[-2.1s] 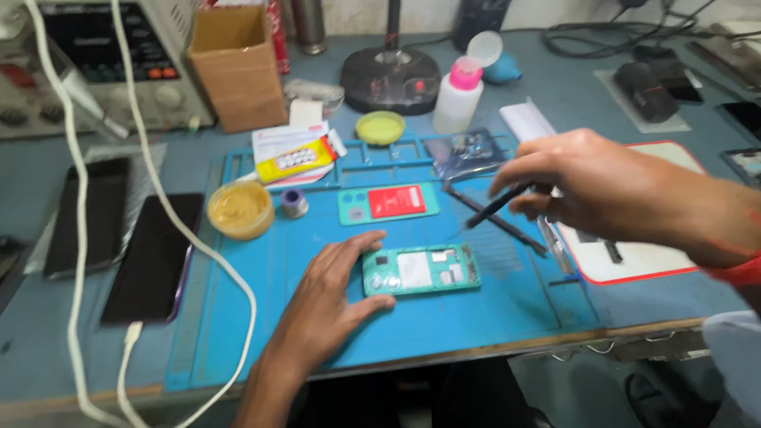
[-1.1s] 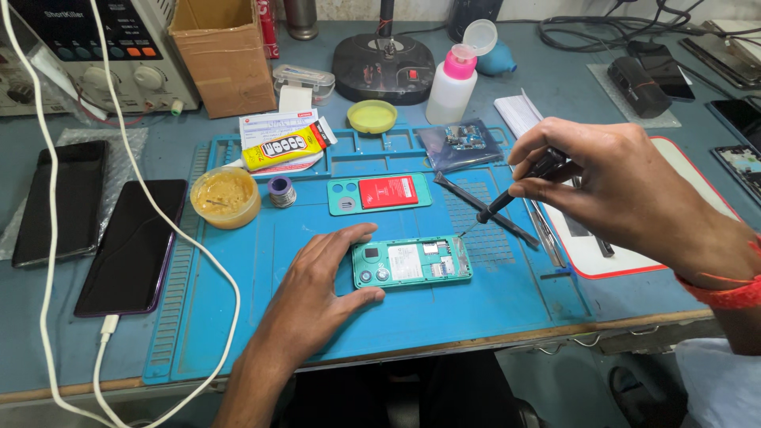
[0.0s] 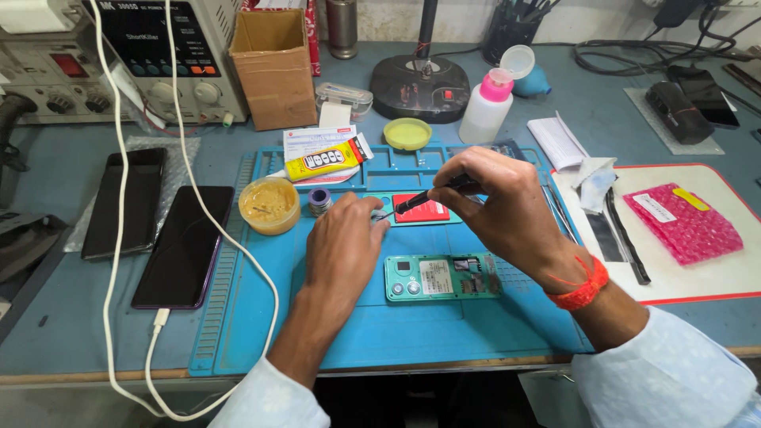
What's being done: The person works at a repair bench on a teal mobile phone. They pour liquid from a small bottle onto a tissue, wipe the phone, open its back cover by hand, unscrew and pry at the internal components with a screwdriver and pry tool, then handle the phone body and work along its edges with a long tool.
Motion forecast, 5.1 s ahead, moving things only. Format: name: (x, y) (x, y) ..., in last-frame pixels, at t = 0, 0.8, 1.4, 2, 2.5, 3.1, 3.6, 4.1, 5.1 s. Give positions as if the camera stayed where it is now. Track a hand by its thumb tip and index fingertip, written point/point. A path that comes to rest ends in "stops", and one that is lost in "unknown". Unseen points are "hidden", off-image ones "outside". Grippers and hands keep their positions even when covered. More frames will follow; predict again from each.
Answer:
black precision screwdriver: (426, 196) (415, 214) (402, 213) (394, 218) (392, 210) (394, 211) (404, 211) (404, 221) (405, 224)
left hand: (386, 225)/(377, 207) (389, 272)/(384, 250) (395, 274)/(388, 245) (399, 233)/(372, 182) (410, 229)/(377, 187) (416, 232)/(379, 185) (417, 237)/(391, 176) (411, 246)/(394, 183) (381, 266)/(387, 248)
right hand: (437, 195)/(443, 183) (416, 209)/(411, 168) (399, 205)/(386, 165) (380, 215)/(353, 166) (379, 212)/(349, 172) (386, 214)/(352, 174) (384, 218)/(387, 195) (397, 225)/(417, 218) (407, 219)/(407, 216)

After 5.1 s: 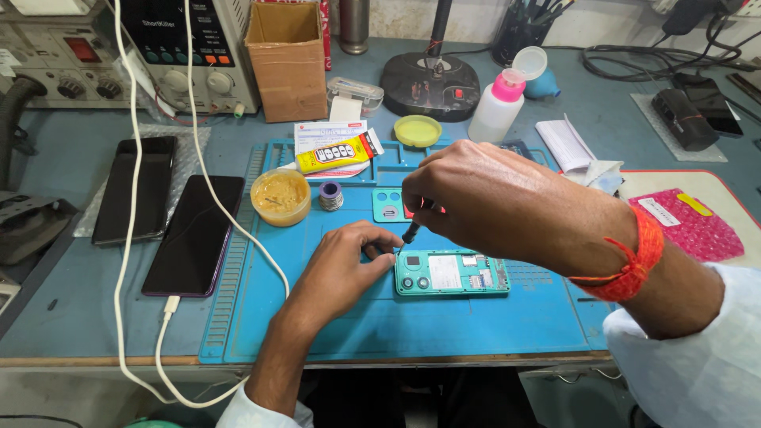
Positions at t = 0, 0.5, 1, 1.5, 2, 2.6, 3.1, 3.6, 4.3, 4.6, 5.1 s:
black precision screwdriver: (420, 220) (428, 211) (435, 207) (502, 207) (496, 203) (466, 210) (461, 210) (453, 205) (448, 201) (457, 201) (442, 206)
left hand: (391, 262)/(397, 244) (395, 258)/(395, 248) (398, 248)/(394, 242) (382, 214)/(378, 213) (390, 224)/(392, 216) (420, 260)/(426, 247) (424, 255)/(429, 237) (444, 232)/(442, 172) (454, 234)/(434, 166) (447, 231)/(433, 182) (451, 233)/(423, 189)
right hand: (423, 214)/(422, 212) (443, 208)/(431, 200) (457, 206)/(449, 190) (505, 206)/(503, 192) (498, 204)/(509, 152) (465, 212)/(471, 156) (457, 213)/(462, 156) (447, 211)/(439, 158) (439, 208)/(435, 151) (451, 213)/(444, 153) (433, 213)/(427, 157)

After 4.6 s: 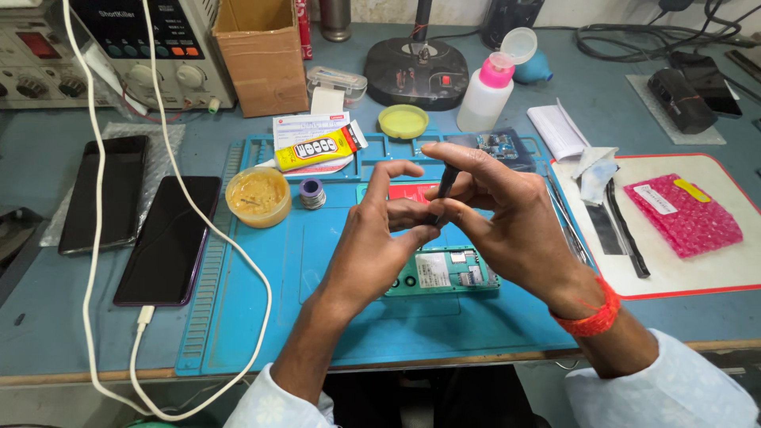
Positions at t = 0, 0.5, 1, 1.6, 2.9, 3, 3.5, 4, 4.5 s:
black precision screwdriver: (442, 196) (427, 202) (429, 200) (431, 201) (439, 201) (440, 201) (439, 202) (446, 201) (487, 188)
left hand: (434, 228)/(418, 176) (439, 229)/(408, 184) (441, 232)/(402, 193) (440, 233)/(411, 180) (440, 238)/(420, 162) (435, 234)/(422, 169) (411, 247)/(420, 208) (417, 256)/(421, 231) (417, 257)/(414, 250)
right hand: (436, 209)/(425, 146) (417, 210)/(408, 151) (425, 214)/(406, 160) (426, 220)/(413, 156) (438, 212)/(428, 148) (438, 215)/(430, 147) (438, 217)/(438, 141) (445, 209)/(452, 136) (486, 199)/(502, 127)

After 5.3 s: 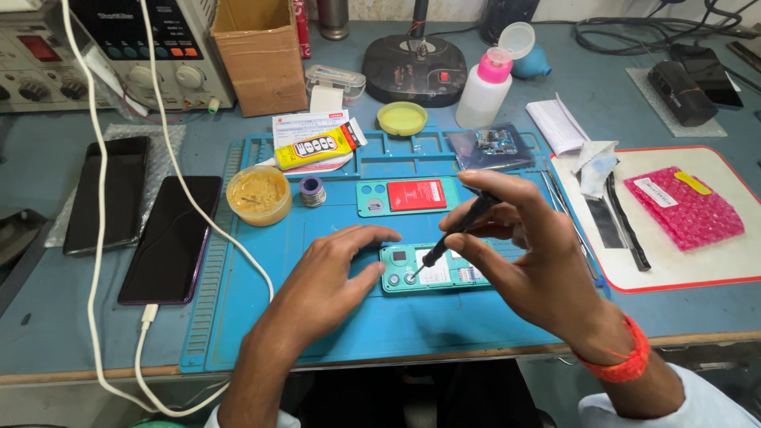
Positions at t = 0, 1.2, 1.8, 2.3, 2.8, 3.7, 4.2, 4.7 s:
black precision screwdriver: (452, 234) (400, 248) (393, 248) (388, 243) (391, 248) (396, 251) (390, 253) (390, 247)
left hand: (385, 270)/(395, 240) (387, 282)/(397, 235) (401, 272)/(372, 219) (405, 268)/(368, 232) (394, 271)/(375, 211) (392, 280)/(370, 220) (407, 281)/(378, 216) (409, 276)/(374, 208)
right hand: (452, 249)/(466, 180) (400, 258)/(389, 195) (396, 270)/(365, 208) (388, 260)/(365, 203) (391, 269)/(365, 207) (399, 270)/(368, 211) (390, 273)/(363, 215) (388, 272)/(364, 205)

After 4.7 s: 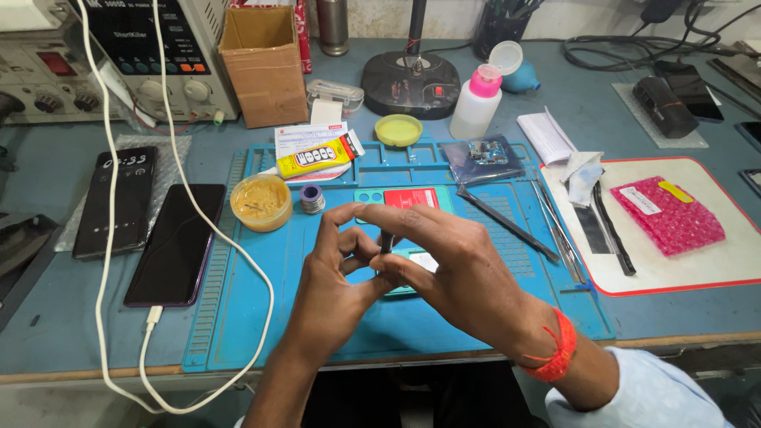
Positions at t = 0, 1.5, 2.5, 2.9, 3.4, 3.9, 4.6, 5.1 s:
black precision screwdriver: (385, 250) (385, 251) (387, 250) (389, 246) (431, 205) (443, 249) (449, 247) (438, 253)
left hand: (404, 279)/(371, 214) (403, 285)/(379, 210) (381, 297)/(369, 247) (381, 304)/(374, 272) (378, 247)/(373, 242) (366, 207)/(371, 193) (420, 280)/(427, 258) (434, 278)/(440, 240)
right hand: (383, 273)/(361, 209) (386, 271)/(361, 208) (392, 269)/(365, 205) (395, 267)/(365, 204) (433, 224)/(442, 153) (444, 265)/(450, 199) (448, 266)/(451, 199) (436, 271)/(416, 216)

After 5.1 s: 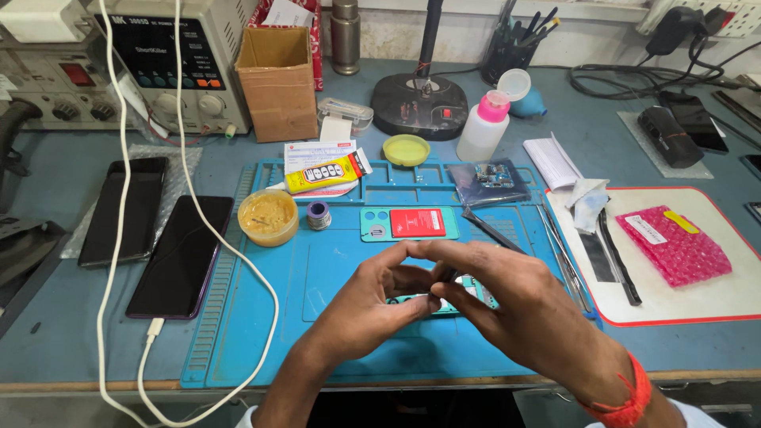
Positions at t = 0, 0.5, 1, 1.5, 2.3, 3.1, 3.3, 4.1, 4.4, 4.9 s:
black precision screwdriver: (442, 278) (438, 281) (433, 283) (438, 283) (436, 280) (437, 288) (433, 286) (447, 280) (448, 281) (479, 275)
left hand: (437, 302)/(444, 263) (431, 302)/(426, 256) (444, 309)/(432, 255) (434, 306)/(420, 241) (450, 316)/(439, 243) (434, 317)/(441, 254) (453, 312)/(436, 248) (427, 324)/(422, 274) (421, 330)/(421, 299) (409, 303)/(404, 291)
right hand: (440, 296)/(423, 241) (433, 296)/(408, 238) (434, 298)/(411, 245) (440, 301)/(412, 254) (432, 300)/(409, 246) (442, 301)/(406, 256) (440, 306)/(410, 253) (448, 296)/(428, 237) (453, 297)/(435, 238) (483, 284)/(472, 215)

